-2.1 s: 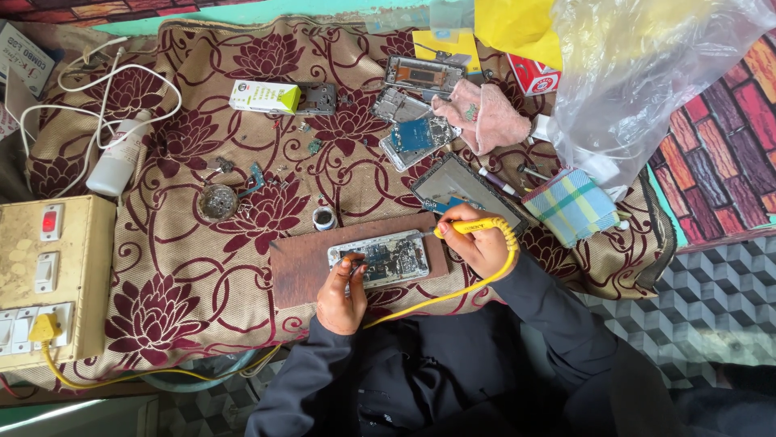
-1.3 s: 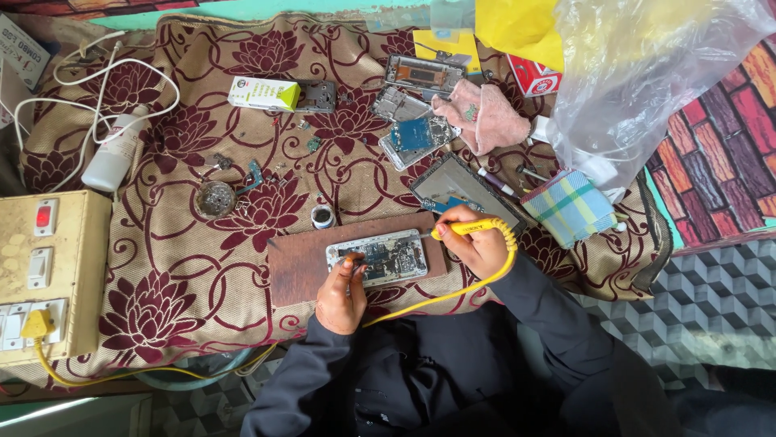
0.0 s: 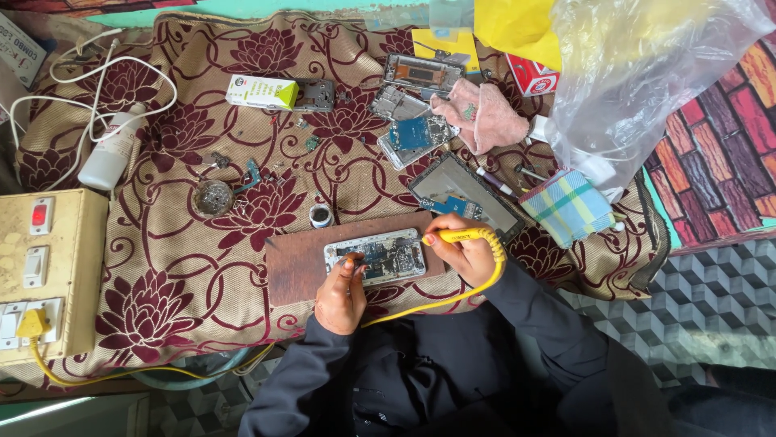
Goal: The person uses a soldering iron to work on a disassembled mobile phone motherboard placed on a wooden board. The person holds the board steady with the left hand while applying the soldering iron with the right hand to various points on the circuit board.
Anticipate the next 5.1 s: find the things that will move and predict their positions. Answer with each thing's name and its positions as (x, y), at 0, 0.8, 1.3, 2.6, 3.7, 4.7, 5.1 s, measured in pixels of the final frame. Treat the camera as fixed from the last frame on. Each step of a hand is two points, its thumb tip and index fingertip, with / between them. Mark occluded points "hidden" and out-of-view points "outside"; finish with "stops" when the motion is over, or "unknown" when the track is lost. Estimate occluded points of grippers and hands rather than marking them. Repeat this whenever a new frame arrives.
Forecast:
yellow soldering iron: (452, 235) (452, 236) (454, 235) (453, 233) (452, 240) (453, 253) (452, 252)

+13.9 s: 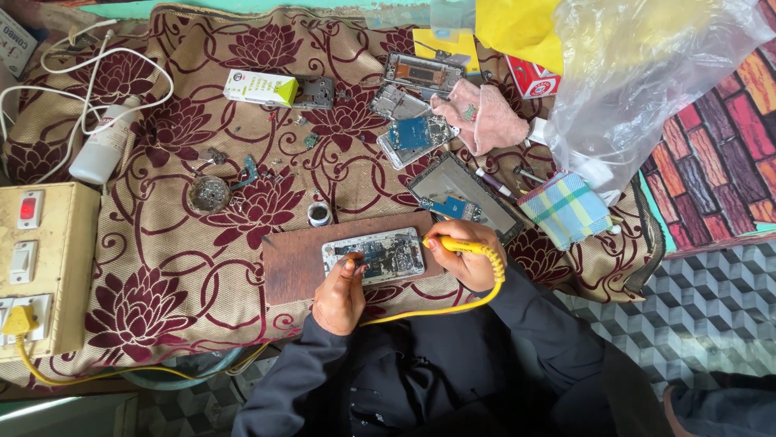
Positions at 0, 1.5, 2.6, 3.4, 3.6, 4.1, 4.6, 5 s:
thin dark tweezers: (355, 268) (354, 269) (338, 284) (360, 286) (355, 284) stops
left hand: (357, 267)/(351, 249) (356, 269)/(350, 250) (346, 278)/(325, 261) (365, 286)/(354, 292) (360, 285)/(353, 288) (358, 281)/(349, 285) (355, 277)/(335, 281) (357, 277)/(339, 281)

